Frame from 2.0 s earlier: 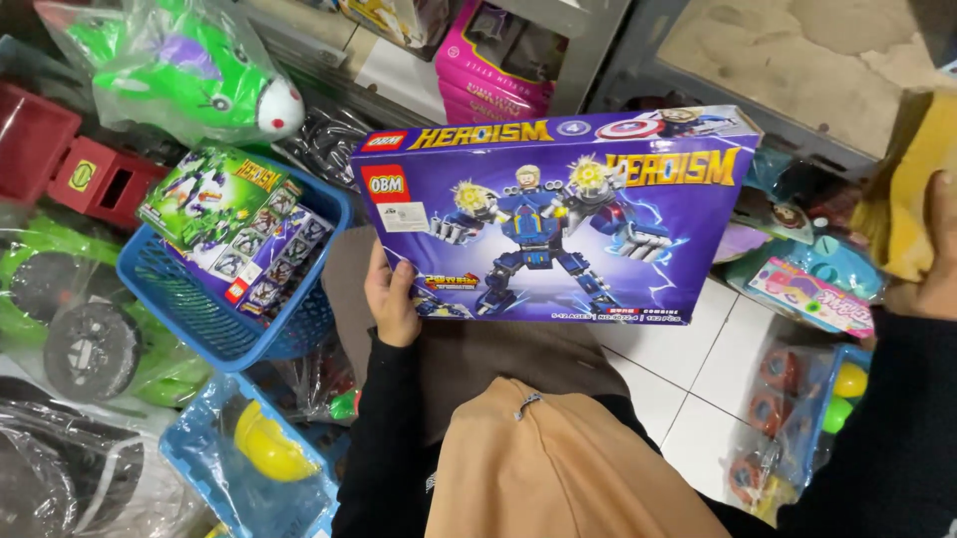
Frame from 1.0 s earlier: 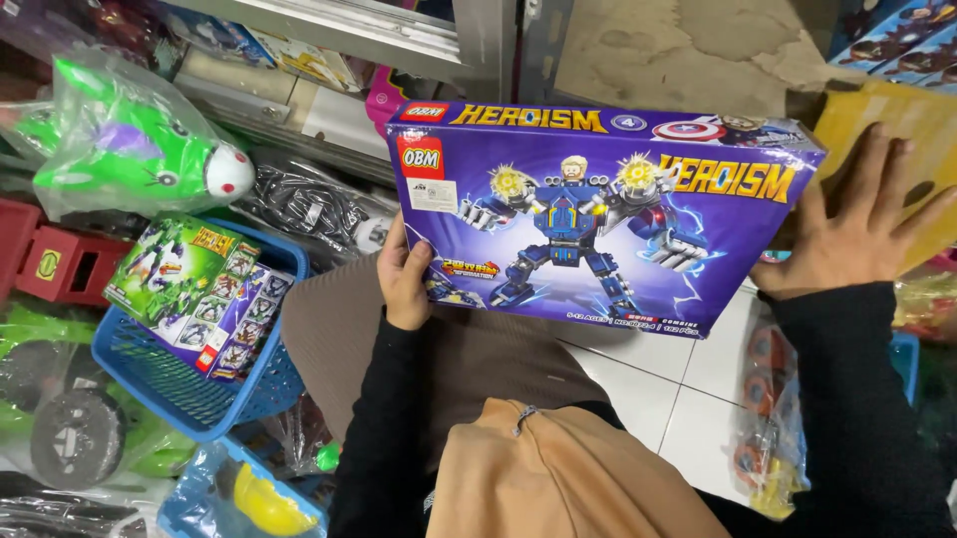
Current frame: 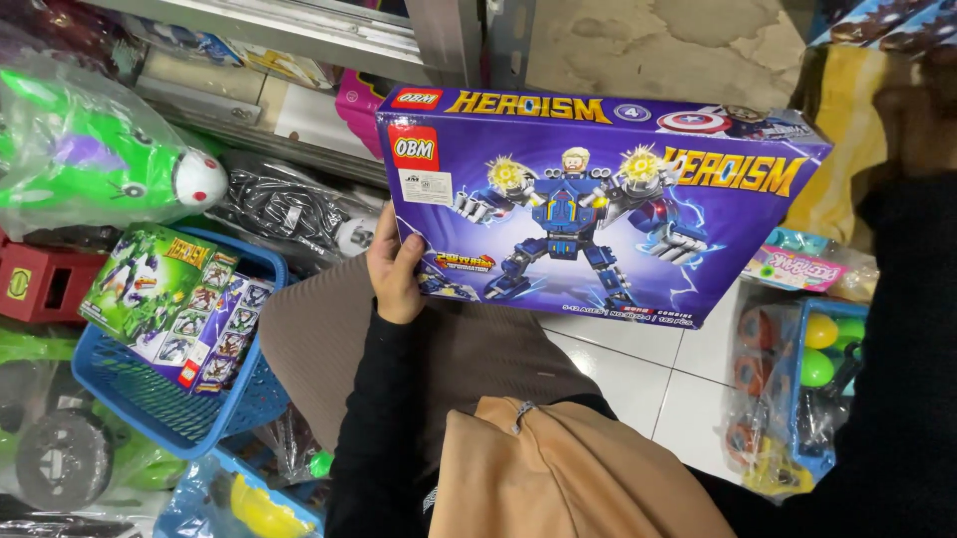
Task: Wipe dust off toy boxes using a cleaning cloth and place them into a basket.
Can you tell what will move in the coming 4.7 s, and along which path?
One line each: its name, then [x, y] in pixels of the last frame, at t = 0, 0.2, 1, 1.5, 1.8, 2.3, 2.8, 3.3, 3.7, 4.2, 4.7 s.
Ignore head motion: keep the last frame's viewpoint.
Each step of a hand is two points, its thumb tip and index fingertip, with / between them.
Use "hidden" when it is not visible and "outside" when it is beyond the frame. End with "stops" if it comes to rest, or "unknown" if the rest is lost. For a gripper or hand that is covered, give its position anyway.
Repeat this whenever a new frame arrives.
purple Heroism toy box: [591, 214] [607, 205] [780, 67] outside outside outside outside outside outside outside hidden
left hand: [416, 234]/[408, 188] [427, 222]/[418, 174] [598, 231]/[546, 79] [567, 21]/outside outside outside outside outside outside outside [403, 202]/[395, 145]
right hand: [886, 102]/[902, 95] [902, 98]/[901, 90] [869, 174]/[933, 85] [792, 0]/outside outside outside outside outside outside outside [498, 178]/[483, 119]

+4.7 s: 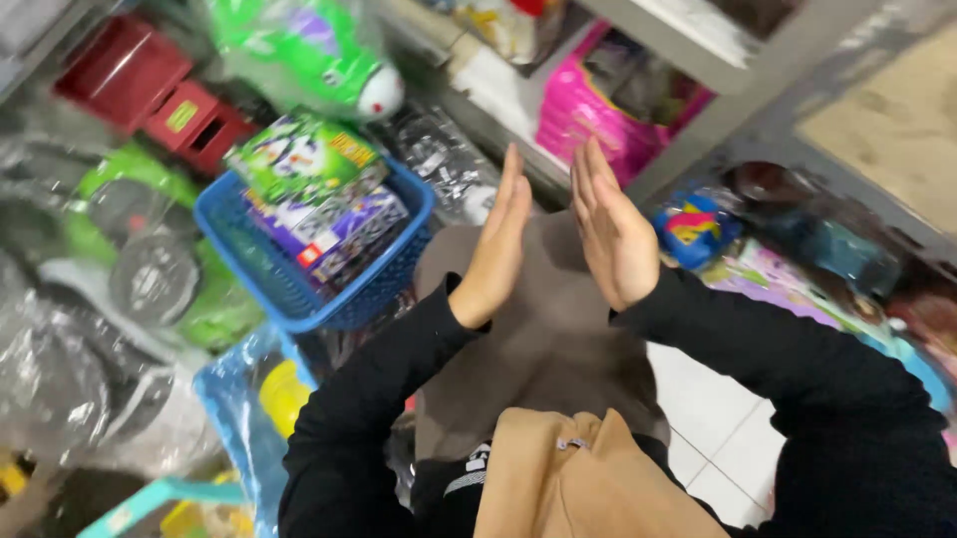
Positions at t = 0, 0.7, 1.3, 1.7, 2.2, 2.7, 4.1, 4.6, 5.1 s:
yellow cleaning cloth: hidden hidden hidden hidden hidden hidden [565, 229] [560, 206] [564, 233]
green Heroism toy box: [304, 161] [463, 122] [448, 160] [470, 260] [459, 313] [460, 313] [449, 326] [440, 322] [438, 327]
left hand: [522, 186]/[513, 146] [426, 143]/[413, 137] [444, 202]/[415, 184] [360, 287]/[365, 254] [393, 364]/[363, 327] [399, 351]/[359, 317] [394, 360]/[353, 331] [390, 360]/[351, 334] [387, 363]/[347, 337]
right hand: [609, 175]/[591, 135] [572, 98]/[563, 101] [531, 154]/[529, 136] [596, 197]/[569, 166] [687, 232]/[694, 202] [882, 268]/[893, 253] [571, 276]/[572, 234] [577, 254]/[573, 230] [578, 279]/[578, 249]

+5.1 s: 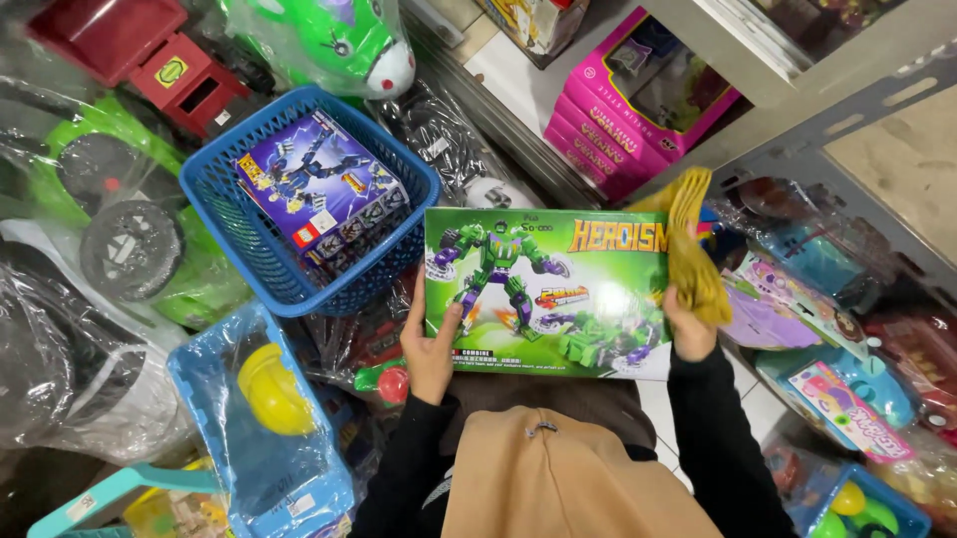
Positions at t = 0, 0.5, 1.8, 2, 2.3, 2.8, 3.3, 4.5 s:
yellow cleaning cloth: [691, 244] [689, 270] [686, 240] [675, 329] [689, 235] [693, 241] [684, 267] [725, 70]
green Heroism toy box: [546, 294] [547, 294] [542, 286] [545, 287] [546, 285] [547, 288] [540, 281] [570, 205]
left hand: [460, 308]/[425, 266] [459, 305]/[426, 264] [454, 302]/[421, 262] [454, 301]/[420, 261] [454, 300]/[424, 258] [448, 298]/[420, 258] [442, 296]/[414, 258] [516, 285]/[460, 213]
right hand: [668, 292]/[677, 262] [662, 306]/[674, 268] [662, 289]/[678, 241] [654, 361]/[671, 307] [668, 280]/[676, 245] [668, 292]/[673, 263] [657, 307]/[667, 267] [702, 108]/[704, 53]

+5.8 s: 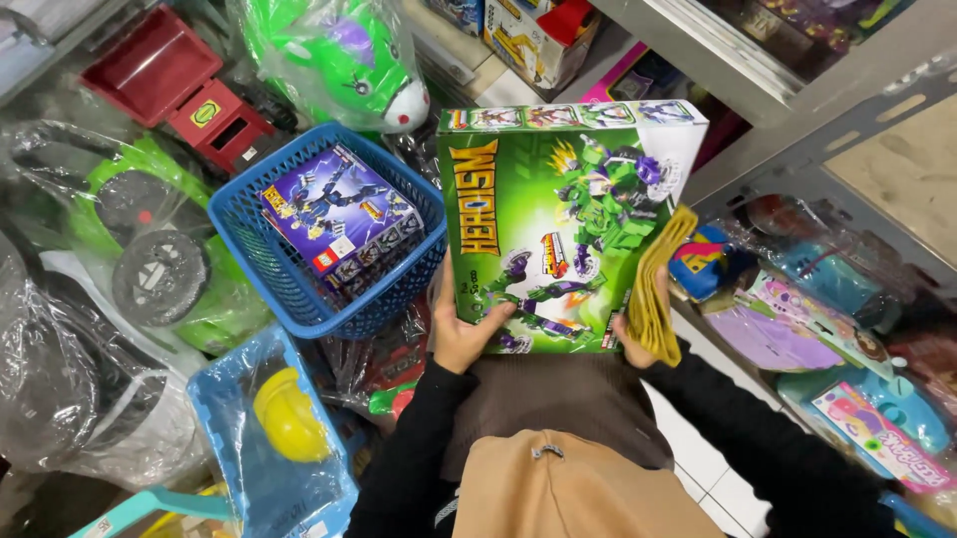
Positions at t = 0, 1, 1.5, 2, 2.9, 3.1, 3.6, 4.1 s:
yellow cleaning cloth: [655, 287] [685, 218] [714, 165] [725, 148] [715, 158] [649, 294] [662, 260] [696, 202]
right hand: [616, 307]/[667, 262] [627, 261]/[693, 208] [651, 226]/[726, 173] [654, 225]/[723, 167] [636, 235]/[705, 177] [605, 314]/[652, 268] [612, 291]/[669, 233] [633, 258]/[708, 191]

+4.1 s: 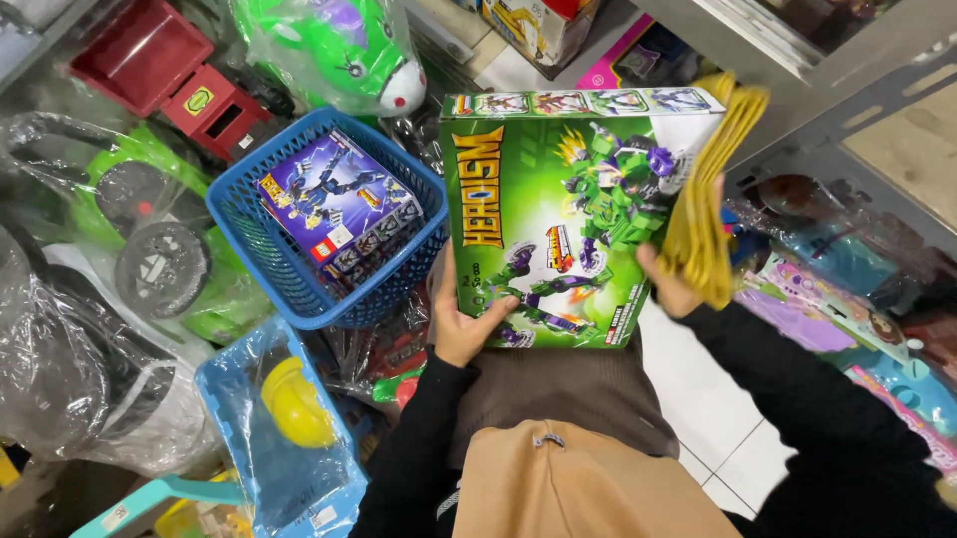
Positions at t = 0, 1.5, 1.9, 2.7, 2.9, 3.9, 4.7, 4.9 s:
yellow cleaning cloth: [707, 191] [735, 211] [695, 279] [690, 290] [738, 215] [775, 197] [748, 248] [759, 229]
green Heroism toy box: [565, 220] [557, 243] [557, 245] [563, 254] stops
left hand: [513, 301]/[459, 236] [460, 275]/[395, 232] [464, 282]/[397, 240] [466, 284]/[402, 240] [462, 285]/[398, 243] [468, 285]/[406, 241] stops
right hand: [640, 249]/[721, 179] [687, 267]/[726, 234] [672, 286]/[697, 261] [688, 295]/[682, 269] [692, 282]/[742, 243] [707, 264]/[770, 229] [683, 305]/[734, 281] [696, 284]/[758, 263]

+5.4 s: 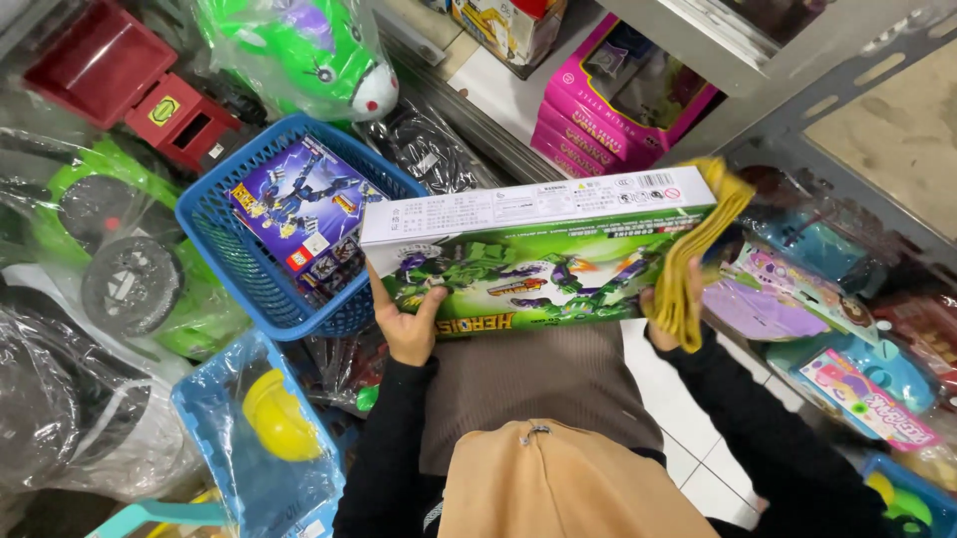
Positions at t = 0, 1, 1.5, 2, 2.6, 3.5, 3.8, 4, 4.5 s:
yellow cleaning cloth: [692, 251] [666, 284] [663, 299] [652, 309] [665, 262] [642, 301] [724, 205] [645, 302] [629, 288]
green Heroism toy box: [535, 254] [587, 217] [590, 215] [578, 217] [553, 211] [550, 219] [561, 223] [556, 215] [528, 197]
left hand: [444, 290]/[381, 248] [488, 269]/[452, 222] [487, 267]/[450, 218] [477, 275]/[445, 224] [458, 276]/[424, 227] [459, 276]/[427, 228] [465, 273]/[438, 224] [460, 267]/[428, 220] [437, 257]/[404, 220]
right hand: [648, 286]/[681, 254] [632, 278]/[667, 238] [715, 243]/[757, 209] [708, 275]/[758, 244] [662, 274]/[719, 245] [618, 269]/[674, 237] [634, 266]/[699, 227] [642, 292]/[689, 261] [644, 271]/[627, 247]

